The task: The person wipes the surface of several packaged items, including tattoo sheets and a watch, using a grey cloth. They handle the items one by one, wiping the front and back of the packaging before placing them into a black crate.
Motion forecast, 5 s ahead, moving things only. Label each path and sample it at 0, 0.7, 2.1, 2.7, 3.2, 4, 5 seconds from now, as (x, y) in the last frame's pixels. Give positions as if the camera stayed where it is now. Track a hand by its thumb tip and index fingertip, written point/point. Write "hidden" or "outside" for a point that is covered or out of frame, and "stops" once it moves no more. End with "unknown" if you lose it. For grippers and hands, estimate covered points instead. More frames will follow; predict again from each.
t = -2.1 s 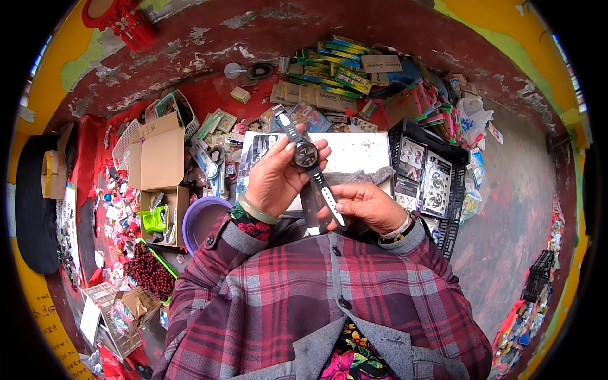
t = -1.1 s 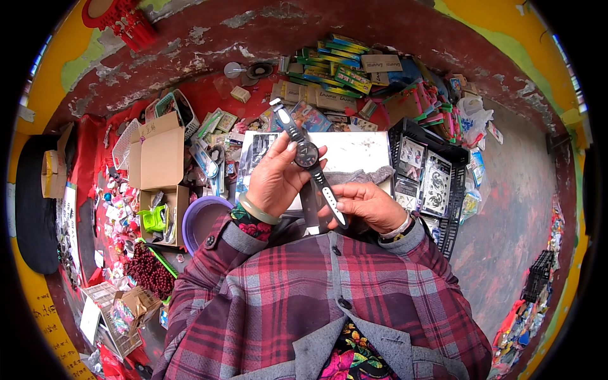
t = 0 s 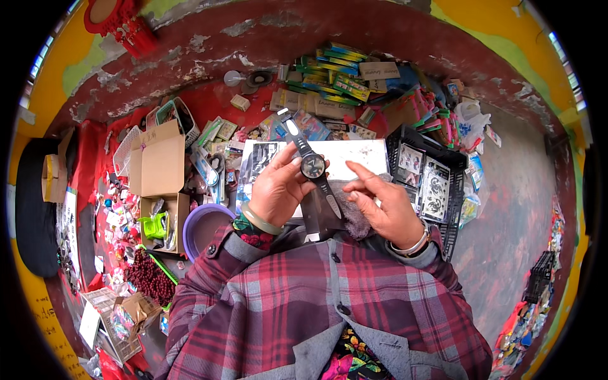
black wristwatch with black-and-white strap: (313, 166) (339, 192) (363, 166) (363, 170) (362, 181) (359, 180) (369, 186)
left hand: (298, 158)/(308, 141) (322, 176)/(331, 148) (319, 192)/(334, 182) (319, 194)/(333, 183) (310, 188)/(325, 177) (308, 192)/(326, 181) (321, 198)/(332, 190)
right hand: (354, 200)/(349, 167) (363, 155)/(343, 162) (394, 147)/(378, 149) (399, 151)/(383, 157) (406, 198)/(392, 184) (402, 186)/(383, 166) (415, 159)/(390, 172)

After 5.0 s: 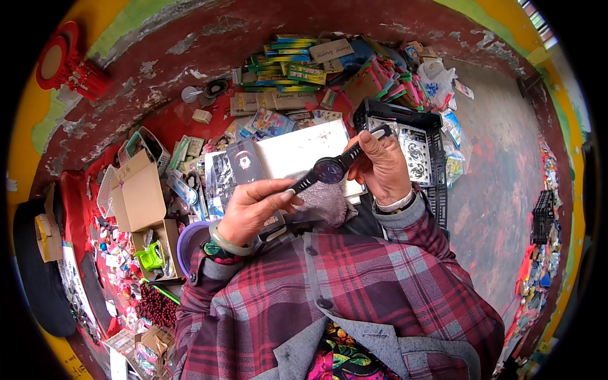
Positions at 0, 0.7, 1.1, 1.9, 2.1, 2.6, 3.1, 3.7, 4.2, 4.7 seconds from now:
black wristwatch with black-and-white strap: (329, 171) (312, 190) (310, 193) (307, 187) (311, 188) (320, 200) (309, 203) (311, 191) (311, 194) (314, 199)
left hand: (284, 194)/(294, 184) (300, 196)/(317, 189) (298, 199)/(318, 193) (292, 191)/(312, 188) (298, 200)/(317, 189) (305, 222)/(325, 201) (300, 220)/(318, 203) (300, 213)/(315, 194) (299, 216)/(314, 198) (302, 220)/(316, 205)
right hand: (369, 131)/(348, 151) (331, 137)/(319, 163) (332, 136)/(318, 158) (339, 136)/(324, 146) (338, 141)/(327, 148) (336, 144)/(332, 153) (339, 142)/(331, 152) (352, 134)/(347, 147) (343, 138)/(338, 154) (337, 140)/(335, 155)

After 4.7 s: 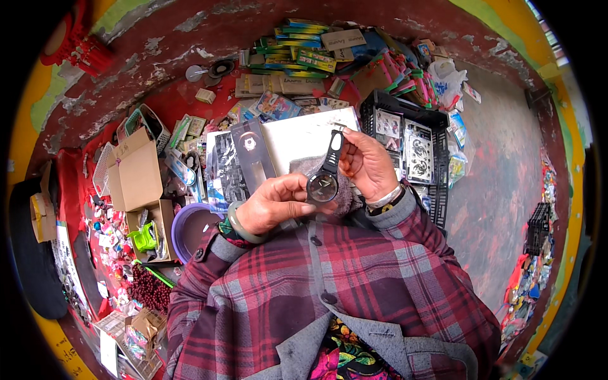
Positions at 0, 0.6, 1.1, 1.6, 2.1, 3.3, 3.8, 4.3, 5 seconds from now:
black wristwatch with black-and-white strap: (322, 187) (311, 171) (304, 162) (307, 165) (316, 170) (316, 171) (318, 174) (320, 175) (317, 168)
left hand: (309, 208)/(324, 193) (303, 196)/(317, 172) (302, 187)/(311, 158) (295, 173)/(316, 164) (306, 183)/(324, 174) (303, 178)/(327, 175) (306, 180)/(326, 174) (311, 184)/(330, 178) (305, 174)/(328, 169)
right hand: (350, 129)/(346, 143) (343, 132)/(328, 142) (320, 169)/(316, 151) (328, 164)/(329, 159) (334, 165)/(336, 164) (336, 163)/(338, 160) (333, 166)/(340, 167) (334, 164)/(342, 172) (334, 163)/(337, 162)

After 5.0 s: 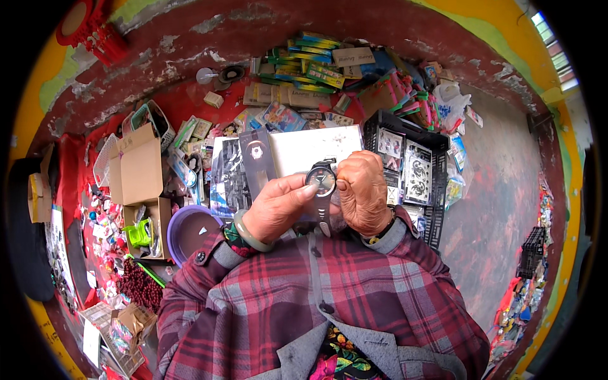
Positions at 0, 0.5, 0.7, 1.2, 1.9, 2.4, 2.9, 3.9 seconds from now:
black wristwatch with black-and-white strap: (321, 181) (327, 195) (326, 194) (323, 189) stops
left hand: (309, 186)/(331, 183) (318, 203)/(334, 202) (317, 201)/(335, 201) (312, 194)/(332, 193) (312, 194)/(333, 192) (313, 195)/(331, 193) (314, 194)/(332, 194) (314, 193)/(326, 191)
right hand: (337, 178)/(341, 178) (341, 187)/(348, 194) (338, 189)/(347, 195) (337, 186)/(341, 184) (340, 183)/(343, 190) (338, 184)/(344, 188) (338, 180)/(342, 189) (339, 173)/(336, 183)

